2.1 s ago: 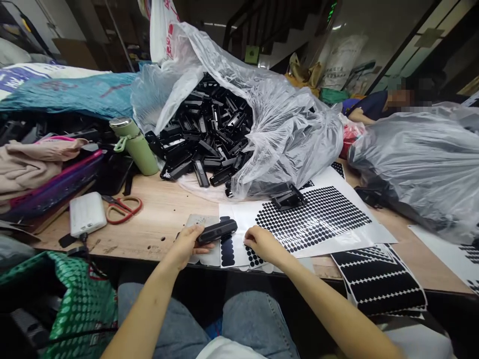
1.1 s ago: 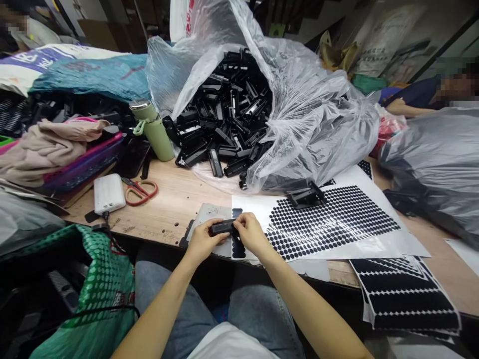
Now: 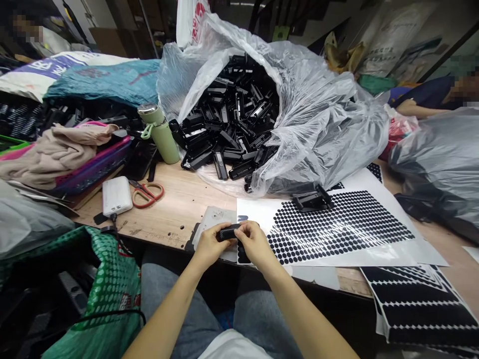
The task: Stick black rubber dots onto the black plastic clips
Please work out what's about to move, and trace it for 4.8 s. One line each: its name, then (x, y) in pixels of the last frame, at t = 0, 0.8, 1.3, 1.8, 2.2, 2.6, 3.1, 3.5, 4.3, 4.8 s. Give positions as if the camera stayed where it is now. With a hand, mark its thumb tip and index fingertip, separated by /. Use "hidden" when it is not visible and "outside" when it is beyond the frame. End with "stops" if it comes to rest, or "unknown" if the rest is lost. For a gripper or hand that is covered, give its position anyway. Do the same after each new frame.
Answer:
black plastic clip: (229, 232) (229, 233) (214, 203) (205, 159) (218, 186) (232, 228) (226, 232) (214, 236) (209, 238) (210, 240)
black plastic clip: (220, 165) (220, 165) (220, 165) (223, 161) (228, 195) (238, 240) (228, 240) (222, 246) (217, 247) (214, 250)
left hand: (234, 240)/(232, 225) (233, 240)/(231, 226) (213, 216)/(214, 205) (227, 171)/(219, 168) (223, 192)/(220, 196) (221, 220)/(218, 227) (223, 222)/(221, 228) (204, 227)/(200, 235) (199, 230)/(194, 238) (200, 230)/(197, 237)
right hand: (238, 230)/(239, 235) (238, 230)/(235, 237) (257, 227)/(264, 224) (276, 226)/(277, 226) (268, 235)/(267, 237) (261, 228)/(262, 235) (239, 227)/(239, 233) (247, 218)/(250, 217) (246, 217)/(246, 215) (228, 232)/(234, 235)

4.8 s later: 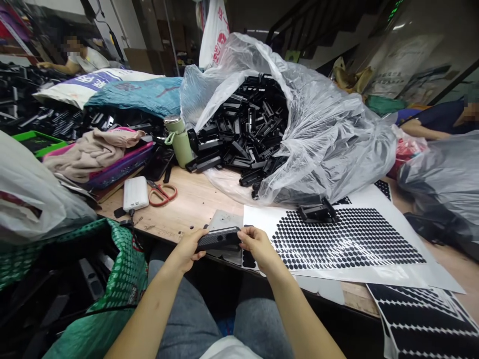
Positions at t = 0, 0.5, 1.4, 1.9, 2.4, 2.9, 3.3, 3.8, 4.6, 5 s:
black plastic clip: hidden hidden hidden hidden (205, 157) (232, 200) (232, 209) (236, 238) (231, 241) (226, 241)
black plastic clip: hidden hidden hidden hidden hidden (237, 196) (227, 197) stops
left hand: (211, 228)/(207, 234) (211, 230)/(209, 237) (213, 231)/(209, 240) (44, 280)/(24, 290) (215, 163)/(208, 154) (225, 197)/(227, 192) (226, 218)/(227, 219) (234, 229)/(238, 228) (224, 233)/(227, 232) (227, 247)/(222, 234)
right hand: (237, 231)/(241, 235) (236, 233)/(241, 238) (237, 234)/(240, 236) (239, 236)/(246, 232) (278, 246)/(278, 252) (262, 222)/(261, 224) (274, 239)/(273, 241) (254, 230)/(254, 236) (253, 223)/(255, 223) (253, 226)/(254, 225)

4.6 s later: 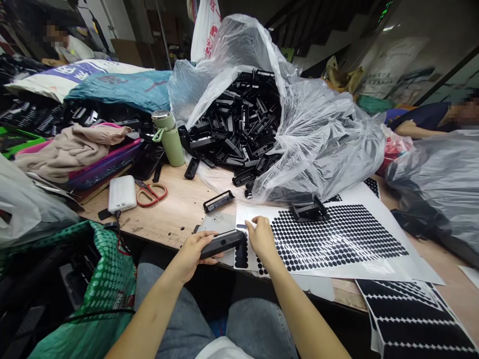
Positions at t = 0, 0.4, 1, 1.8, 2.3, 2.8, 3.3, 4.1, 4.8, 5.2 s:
black plastic clip: (222, 243) (217, 243) (214, 244) (217, 247) (212, 221) (210, 197) (228, 235) (208, 240) (209, 250) (210, 255)
black plastic clip: (219, 201) (219, 201) (219, 201) (219, 201) (219, 201) (218, 195) (236, 251) (216, 256) (220, 268) (218, 269)
left hand: (215, 236)/(218, 233) (218, 249)/(213, 236) (213, 249)/(211, 235) (219, 254)/(215, 239) (211, 225)/(210, 212) (214, 202)/(214, 204) (224, 228)/(227, 232) (202, 232)/(205, 237) (207, 240)/(209, 246) (216, 242)/(216, 246)
right hand: (246, 224)/(248, 223) (246, 227)/(247, 225) (235, 237)/(241, 243) (238, 243)/(243, 249) (260, 227)/(264, 226) (268, 235)/(266, 236) (250, 230)/(249, 236) (246, 233)/(249, 230) (228, 241)/(228, 246) (219, 251)/(221, 259)

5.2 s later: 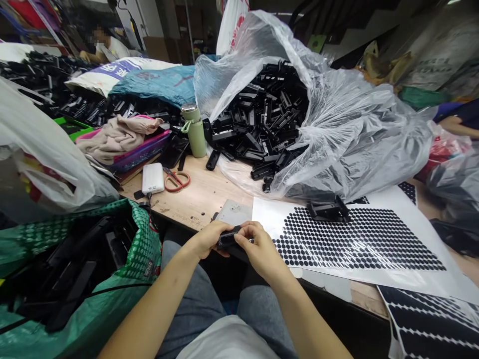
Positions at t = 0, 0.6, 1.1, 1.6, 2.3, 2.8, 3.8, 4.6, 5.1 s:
black plastic clip: hidden hidden hidden (261, 171) (233, 209) (233, 214) (242, 231) (244, 229) (247, 226)
left hand: (235, 226)/(234, 230) (236, 227)/(236, 232) (112, 228)/(97, 221) (258, 176)/(260, 173) (225, 205)/(228, 200) (222, 214)/(228, 207) (240, 225)/(248, 220) (239, 225)/(246, 219) (235, 220)/(242, 215)
right hand: (238, 234)/(239, 241) (237, 235)/(237, 239) (244, 232)/(251, 226) (273, 231)/(274, 232) (263, 226)/(260, 228) (259, 223)/(257, 226) (252, 227)/(252, 235) (253, 226)/(257, 225) (284, 224)/(285, 229)

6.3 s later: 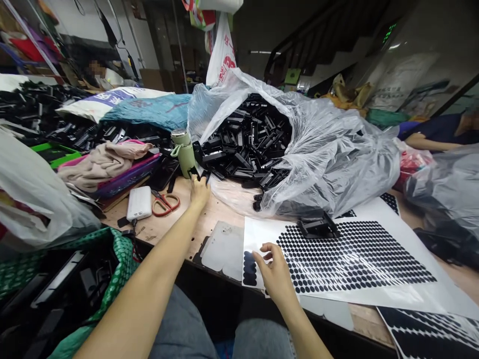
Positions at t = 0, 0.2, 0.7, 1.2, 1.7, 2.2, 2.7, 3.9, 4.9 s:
black plastic clip: (205, 177) (205, 179) (225, 228) (229, 249) (234, 259) (235, 260) (236, 262) (234, 258) (231, 261)
left hand: (209, 184)/(209, 180) (210, 187)/(210, 186) (212, 223)/(214, 223) (216, 242)/(218, 243) (222, 249)/(225, 250) (223, 250)/(227, 254) (224, 252)/(227, 256) (221, 251)/(222, 251) (229, 252)/(232, 252)
right hand: (258, 252)/(261, 252) (258, 256)/(261, 258) (256, 255)/(256, 253) (257, 248)/(257, 255) (257, 255)/(261, 262) (259, 256)/(260, 263) (259, 255)/(262, 262) (274, 251)/(275, 254) (244, 254)/(244, 260)

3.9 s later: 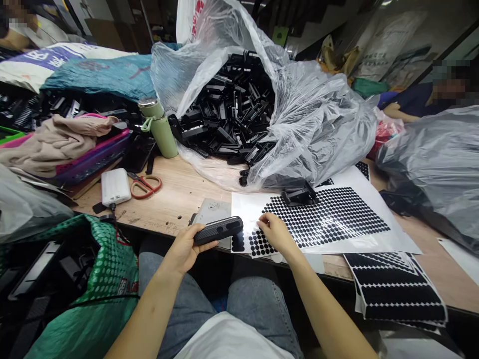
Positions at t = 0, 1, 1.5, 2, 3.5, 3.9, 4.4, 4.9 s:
black plastic clip: hidden hidden hidden (244, 171) (199, 217) (207, 225) (209, 224) (220, 234)
black plastic clip: hidden hidden hidden (243, 178) (189, 204) stops
left hand: (206, 225)/(207, 226) (213, 225)/(217, 225) (106, 230)/(81, 228) (239, 176)/(246, 164) (195, 215)/(202, 215) (207, 220)/(206, 223) (200, 219)/(207, 221) (217, 225)/(220, 228)
right hand: (258, 221)/(259, 223) (228, 225)/(229, 231) (238, 227)/(241, 225) (261, 226)/(263, 228) (242, 230)/(240, 232) (233, 227)/(234, 233) (222, 240)/(223, 246) (224, 232)/(224, 238)

